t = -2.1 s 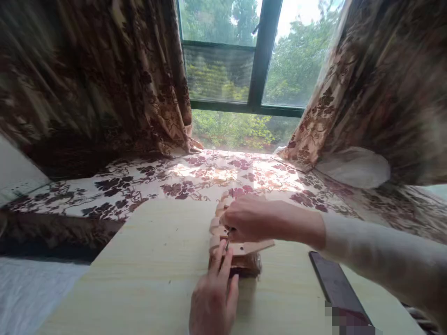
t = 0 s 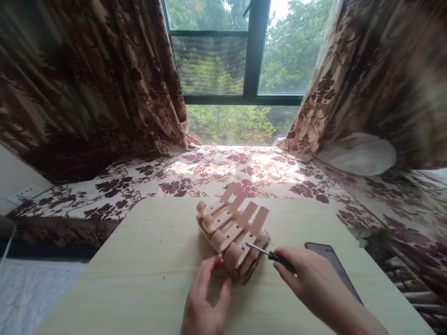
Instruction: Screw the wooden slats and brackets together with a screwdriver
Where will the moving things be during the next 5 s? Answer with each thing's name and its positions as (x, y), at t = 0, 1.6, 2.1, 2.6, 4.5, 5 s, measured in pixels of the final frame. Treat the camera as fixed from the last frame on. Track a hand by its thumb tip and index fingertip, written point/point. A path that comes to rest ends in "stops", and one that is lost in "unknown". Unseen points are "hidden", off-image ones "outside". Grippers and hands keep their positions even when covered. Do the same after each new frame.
wooden slat and bracket assembly: (233, 233) hidden (227, 237) (217, 252) hidden hidden
black-handled screwdriver: (272, 256) (264, 230) (246, 265) (222, 243) (201, 244) (200, 245)
right hand: (277, 262)/(273, 261) (262, 235)/(258, 238) (254, 277)/(237, 259) (227, 245)/(229, 254) (201, 236)/(202, 240) (205, 237)/(204, 241)

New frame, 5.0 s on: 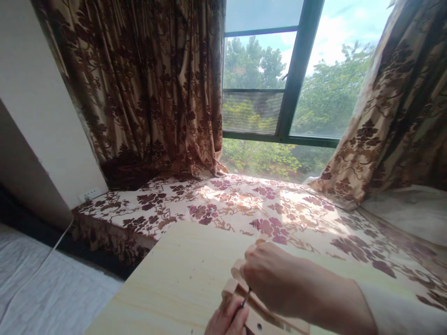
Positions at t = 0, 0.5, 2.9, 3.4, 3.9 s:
black-handled screwdriver: (248, 293) (246, 292) (249, 287) (245, 283) (252, 283)
right hand: (253, 283)/(252, 289) (253, 287)/(254, 291) (256, 284)/(258, 284) (253, 284)/(252, 283) (263, 282)/(261, 285)

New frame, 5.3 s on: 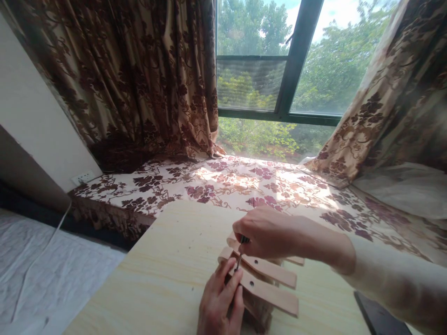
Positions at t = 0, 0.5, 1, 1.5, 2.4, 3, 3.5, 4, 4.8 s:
wooden slat and bracket assembly: (255, 274) (255, 271) (255, 271) (253, 275) (255, 261) stops
black-handled screwdriver: (242, 246) (247, 248) (245, 242) (245, 260) (272, 275) (263, 270) (258, 275) (255, 276) (256, 281)
left hand: (233, 288)/(242, 270) (234, 290)/(238, 281) (233, 277)/(221, 251) (233, 282)/(219, 256) (235, 287)/(251, 264) (234, 283)/(251, 270) (247, 284)/(253, 282) (252, 286)/(252, 284) (255, 288)/(251, 295)
right hand: (247, 244)/(248, 243) (254, 245)/(254, 248) (251, 244)/(244, 242) (249, 257)/(256, 265) (289, 280)/(281, 286) (267, 281)/(270, 281) (260, 285)/(270, 285) (262, 288)/(272, 289) (264, 285)/(272, 288)

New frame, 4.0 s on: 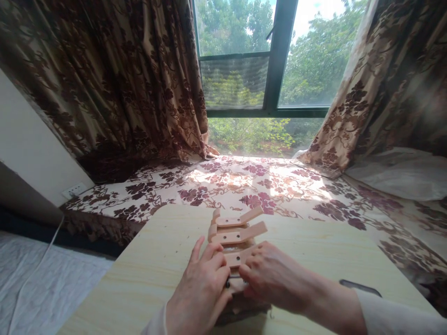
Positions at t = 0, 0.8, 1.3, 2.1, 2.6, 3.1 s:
black-handled screwdriver: (237, 277) (239, 282) (241, 285) (247, 287) (237, 283) (229, 284)
left hand: (232, 288)/(233, 286) (234, 289)/(230, 297) (233, 290)/(231, 297) (210, 318)/(223, 300) unknown
right hand: (243, 288)/(253, 289) (247, 286)/(254, 288) (245, 287)/(256, 291) (252, 292)/(262, 299) (247, 289)/(253, 296) (238, 287)/(250, 296)

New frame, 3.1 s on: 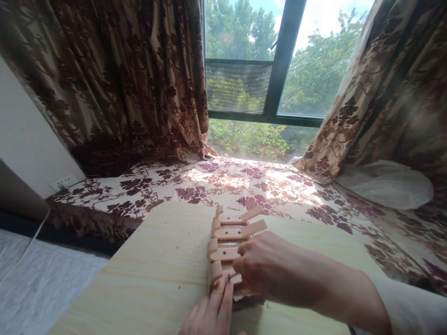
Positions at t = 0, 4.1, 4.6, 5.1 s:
wooden slat and bracket assembly: (233, 258) hidden hidden (237, 267)
black-handled screwdriver: (235, 274) (220, 251) (220, 250) (227, 251)
right hand: (244, 277)/(254, 285) (221, 253)/(224, 252) (220, 254)/(223, 250) (222, 252)/(232, 250)

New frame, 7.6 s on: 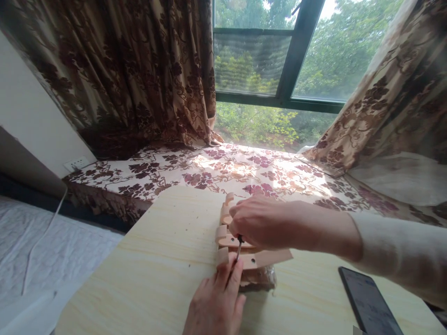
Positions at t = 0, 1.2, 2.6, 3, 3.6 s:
right hand: (249, 233)/(250, 241) (251, 252)/(250, 252) (249, 233)/(237, 233) (243, 237)/(242, 233) (246, 232)/(238, 236)

